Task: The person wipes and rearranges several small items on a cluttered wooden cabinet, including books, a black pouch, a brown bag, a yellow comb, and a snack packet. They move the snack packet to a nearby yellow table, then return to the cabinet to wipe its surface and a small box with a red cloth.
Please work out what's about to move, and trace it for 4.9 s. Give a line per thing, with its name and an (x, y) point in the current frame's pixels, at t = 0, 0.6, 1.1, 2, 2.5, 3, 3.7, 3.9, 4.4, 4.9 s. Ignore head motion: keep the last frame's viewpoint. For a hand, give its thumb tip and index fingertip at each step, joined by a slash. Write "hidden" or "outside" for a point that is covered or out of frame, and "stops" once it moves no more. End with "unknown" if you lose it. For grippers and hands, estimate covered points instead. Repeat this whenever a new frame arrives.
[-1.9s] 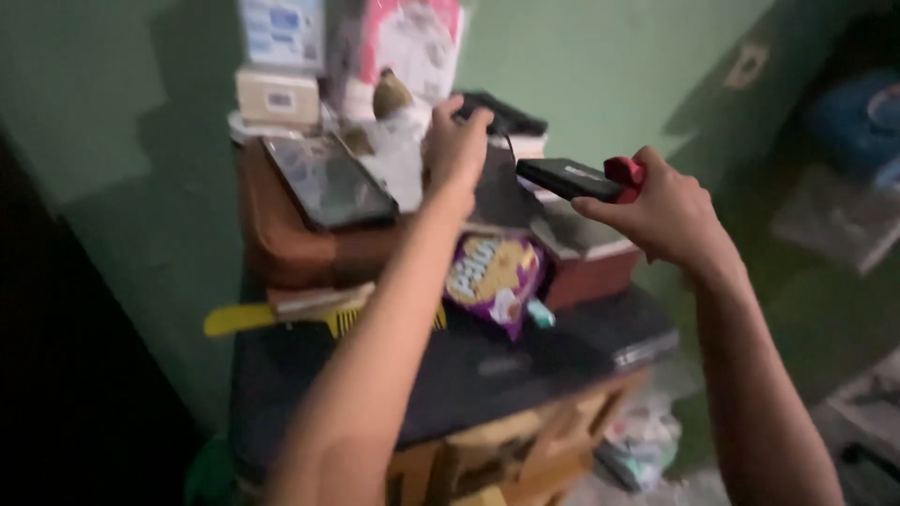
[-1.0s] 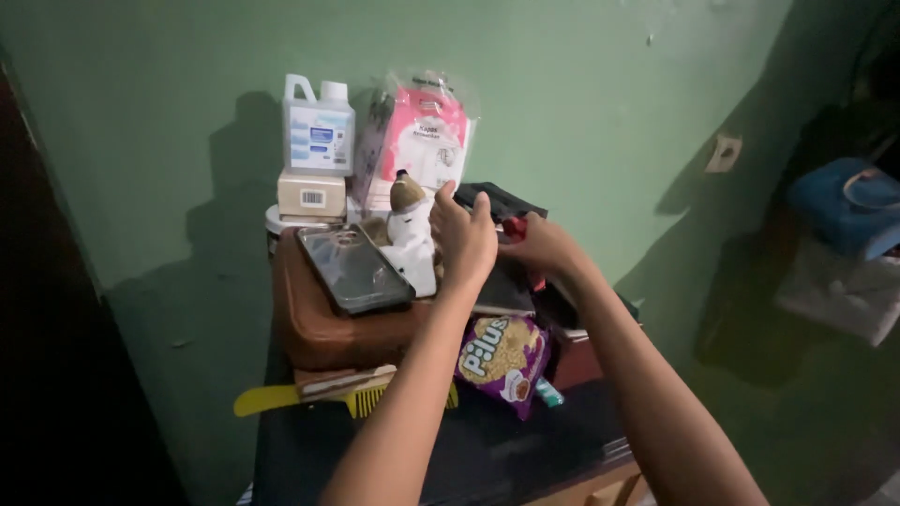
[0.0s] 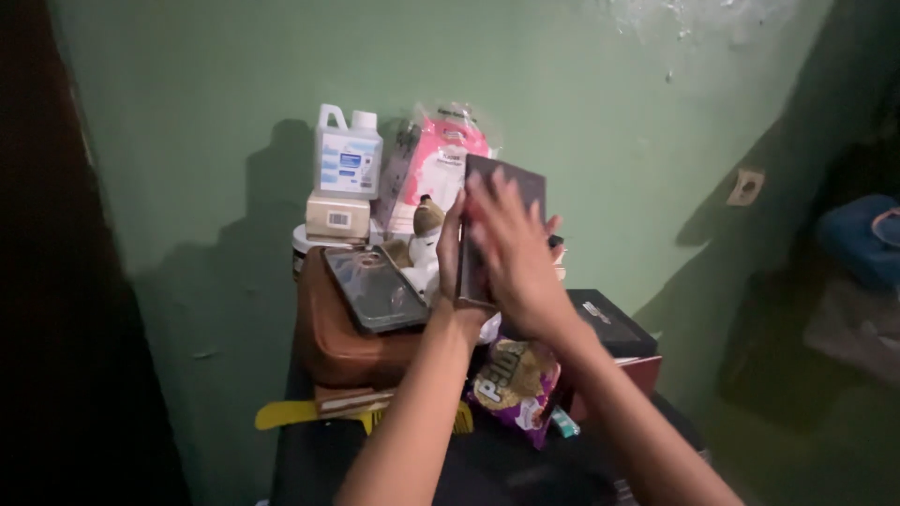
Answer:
red cloth: (478, 232) (481, 209) (471, 278) (484, 188) (548, 176) (612, 164) (488, 245) (488, 261) (489, 300) (528, 211)
dark notebook: (502, 229) (501, 252) (482, 235) (523, 194) (538, 187) (523, 240) (501, 249) (531, 270) (481, 258) (471, 210)
left hand: (450, 198)/(497, 186) (459, 201)/(514, 176) (436, 195)/(494, 204) (497, 259)/(504, 239) (507, 253)/(509, 250) (503, 245)/(515, 236) (452, 195)/(501, 198) (486, 202)/(528, 193) (431, 204)/(477, 209) (401, 207)/(392, 208)
right hand: (478, 230)/(478, 180) (477, 204)/(483, 149) (436, 337)/(464, 226) (483, 219)/(481, 169) (502, 203)/(498, 153) (542, 170)/(581, 158) (481, 257)/(484, 198) (520, 178)/(531, 139) (494, 346)/(476, 260) (535, 220)/(507, 199)

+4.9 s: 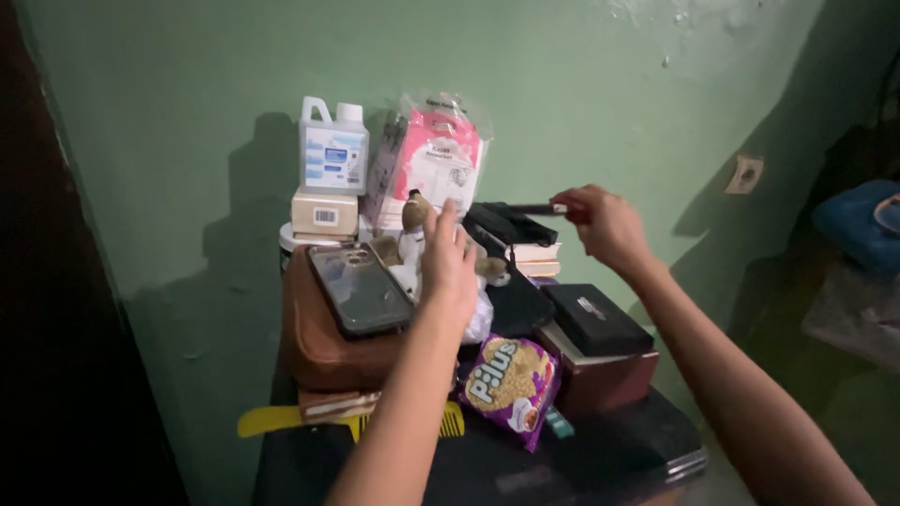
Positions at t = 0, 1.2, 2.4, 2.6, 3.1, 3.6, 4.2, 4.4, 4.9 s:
red cloth: (575, 212) (587, 235) hidden hidden (572, 177) (575, 262) (635, 182) (610, 172) (570, 169)
flat black box with white lettering: (596, 318) (596, 318) (508, 242) (548, 253) (560, 251) (536, 228) (573, 250) (558, 233) (552, 249)
left hand: (447, 205)/(435, 205) (486, 223)/(470, 207) (480, 201)/(545, 198) (513, 205)/(568, 217) (529, 203)/(585, 222) (505, 191)/(552, 210) (516, 209)/(579, 225) (516, 212)/(572, 217) (522, 213)/(556, 222)
right hand: (582, 222)/(554, 199) (564, 254)/(582, 234) (514, 210)/(519, 167) (544, 155)/(546, 122) (584, 155)/(573, 132) (537, 277)/(556, 220) (599, 182)/(597, 195) (606, 170)/(604, 142) (550, 208)/(567, 149)

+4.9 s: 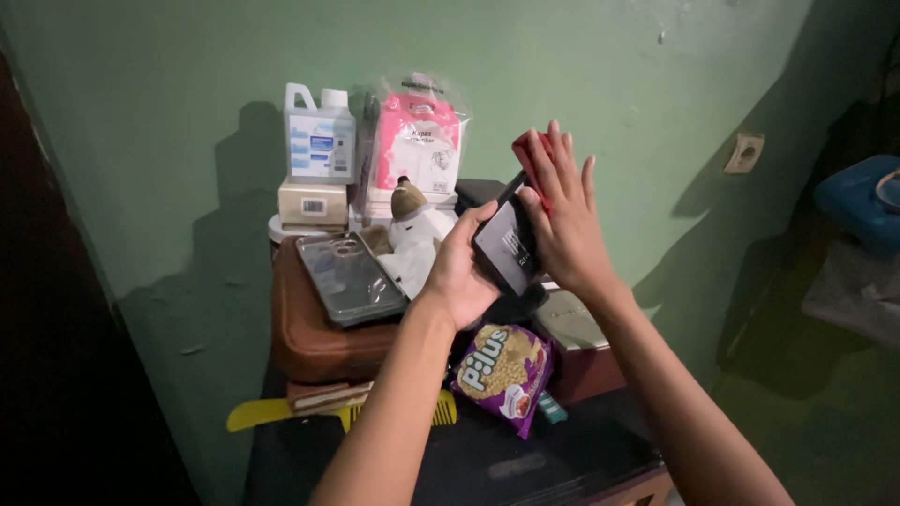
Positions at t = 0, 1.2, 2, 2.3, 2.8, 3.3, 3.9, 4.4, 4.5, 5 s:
red cloth: (532, 157) (544, 151) (485, 169) (497, 156) (423, 229) (393, 250) (485, 188) (539, 183) (533, 184) (523, 185)
flat black box with white lettering: (515, 239) (507, 156) (461, 178) (475, 184) stops
clear phone case: (349, 277) (349, 277) (349, 277) (349, 277) (349, 277) (331, 273) (418, 178) (497, 170) (494, 170) (471, 168)
left hand: (488, 204)/(523, 210) (417, 201)/(430, 210) (448, 214)/(420, 211) (439, 213)/(418, 201) (372, 164)/(358, 131) (323, 261)/(284, 227) (400, 170)/(376, 119) (479, 159)/(467, 168) (484, 152)/(469, 163) (421, 181)/(396, 168)
right hand: (515, 197)/(527, 138) (540, 158)/(537, 133) (480, 184)/(485, 166) (493, 166)/(498, 157) (400, 247)/(427, 231) (364, 252)/(399, 246) (452, 159)/(462, 152) (521, 174)/(514, 168) (515, 174)/(510, 166) (503, 174)/(494, 168)

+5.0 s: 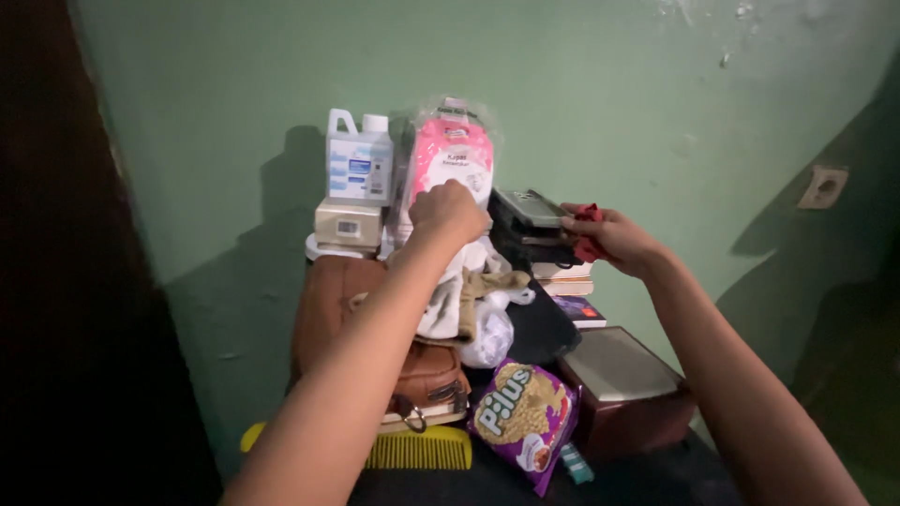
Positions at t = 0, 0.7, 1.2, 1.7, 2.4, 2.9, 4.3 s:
red cloth: (586, 229) (609, 223) (583, 233) (626, 256) (690, 353) (731, 415) hidden
brown and white plush puppet: (461, 281) (504, 290) (527, 289) (515, 268) (607, 264) (627, 364) (462, 394)
brown leather bag: (359, 330) (359, 330) (359, 330) (359, 330) (359, 330) (359, 330) (430, 284)
left hand: (482, 218)/(460, 204) (508, 299)/(465, 220) (519, 268)/(518, 254) (532, 227)/(521, 189) (663, 278)/(649, 230) (615, 312)/(615, 285) (376, 277)/(395, 272)
right hand: (565, 217)/(557, 209) (587, 201)/(589, 197) (563, 205)/(605, 156) (618, 222)/(606, 209) (686, 217)/(631, 242) (679, 351)/(709, 360) (415, 352)/(390, 306)

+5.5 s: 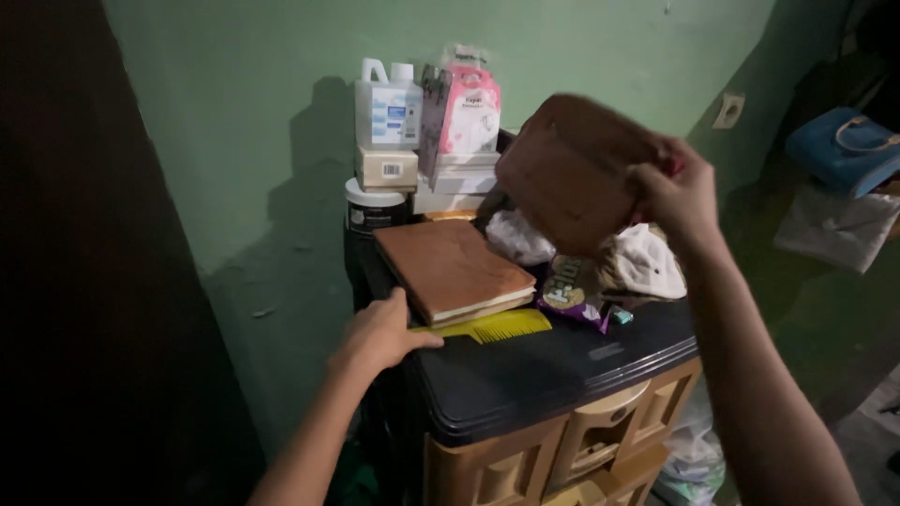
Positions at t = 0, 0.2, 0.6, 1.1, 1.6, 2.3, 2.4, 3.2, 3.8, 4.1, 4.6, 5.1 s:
red cloth: (672, 166) (655, 174) (645, 158) (676, 154) (679, 163) (613, 186) (613, 186) (593, 202) (583, 204) (592, 204) (558, 229) (505, 280)
brown leather bag: (579, 171) (567, 185) (552, 177) (587, 147) (580, 153) (516, 162) (520, 163) (507, 180) (507, 189) (513, 182) (494, 201) (433, 230)
yellow comb: (474, 327) (477, 336) (445, 185) (494, 185) (511, 225) (513, 242) stops
brown book: (450, 267) (450, 267) (450, 267) (450, 267) (450, 267) (456, 256) (456, 257) (461, 262) (452, 266) (419, 264) (434, 268) (474, 291)
left hand: (440, 345)/(393, 298) (435, 353)/(404, 336) (409, 215)/(404, 220) (498, 212)/(486, 209) (525, 217)/(507, 226) (427, 249)/(416, 266) (423, 245)/(415, 260) (423, 226)/(379, 246) (403, 246)/(347, 262) (365, 250)/(368, 259) (380, 249)/(355, 252) (357, 212)/(379, 210)
right hand: (637, 166)/(643, 139) (622, 174)/(624, 156) (614, 164)/(616, 163) (648, 152)/(657, 125) (650, 160)/(657, 133) (583, 174)/(589, 151) (583, 175)/(589, 152) (564, 191)/(570, 166) (555, 194)/(563, 171) (563, 192)/(571, 171) (556, 204)/(561, 178) (504, 216)/(495, 216)

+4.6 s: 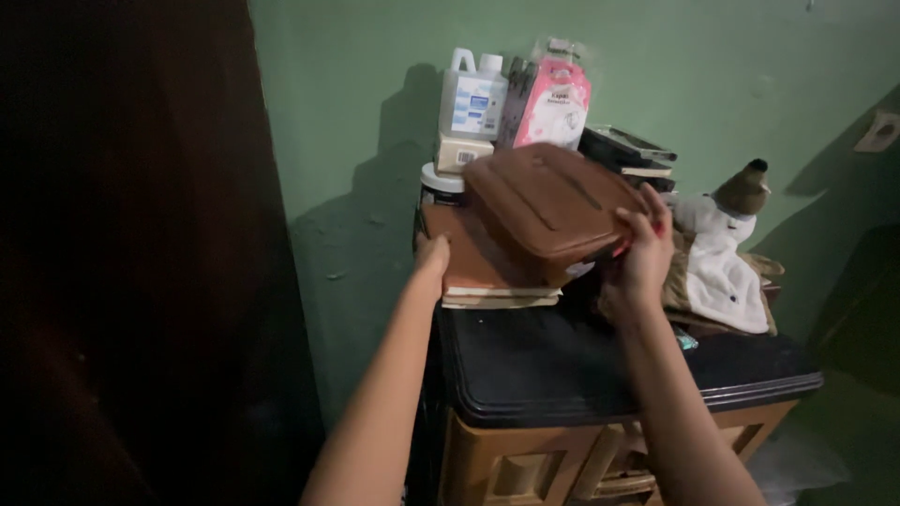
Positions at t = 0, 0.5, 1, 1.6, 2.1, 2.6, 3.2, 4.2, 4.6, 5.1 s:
red cloth: (626, 242) (558, 285) (599, 260) (592, 261) (601, 242) (675, 193) (670, 190) (677, 211) (611, 218) (578, 219)
brown leather bag: (555, 204) (489, 224) (494, 222) (501, 221) (499, 217) (527, 242) stops
yellow comb: (537, 249) (537, 249) (537, 249) (544, 233) (549, 222) (613, 173) (621, 113) (571, 104) (586, 109) (592, 108)
brown book: (485, 260) (504, 289) (504, 289) (504, 289) (504, 289) (504, 289) (504, 289) hidden hidden hidden
knotted white plastic bag: (556, 229) (556, 229) (556, 229) (556, 229) (562, 208) (643, 178) (658, 139) (675, 131) (634, 159) (621, 162)
left hand: (446, 233)/(423, 232) (427, 195)/(449, 196) (442, 192)/(453, 195) (453, 185)/(456, 187) (453, 182)/(434, 184) (509, 181)/(476, 138) (618, 138)/(604, 169) (543, 161)/(554, 153) (555, 163)/(559, 162) (552, 173)/(556, 164)
right hand: (627, 215)/(640, 188) (567, 220)/(560, 218) (570, 263)/(566, 234) (570, 281)/(558, 240) (589, 246)/(590, 249) (658, 192)/(657, 201) (657, 170)/(652, 184) (664, 196)/(675, 194) (609, 209)/(614, 199) (568, 227)/(585, 221)

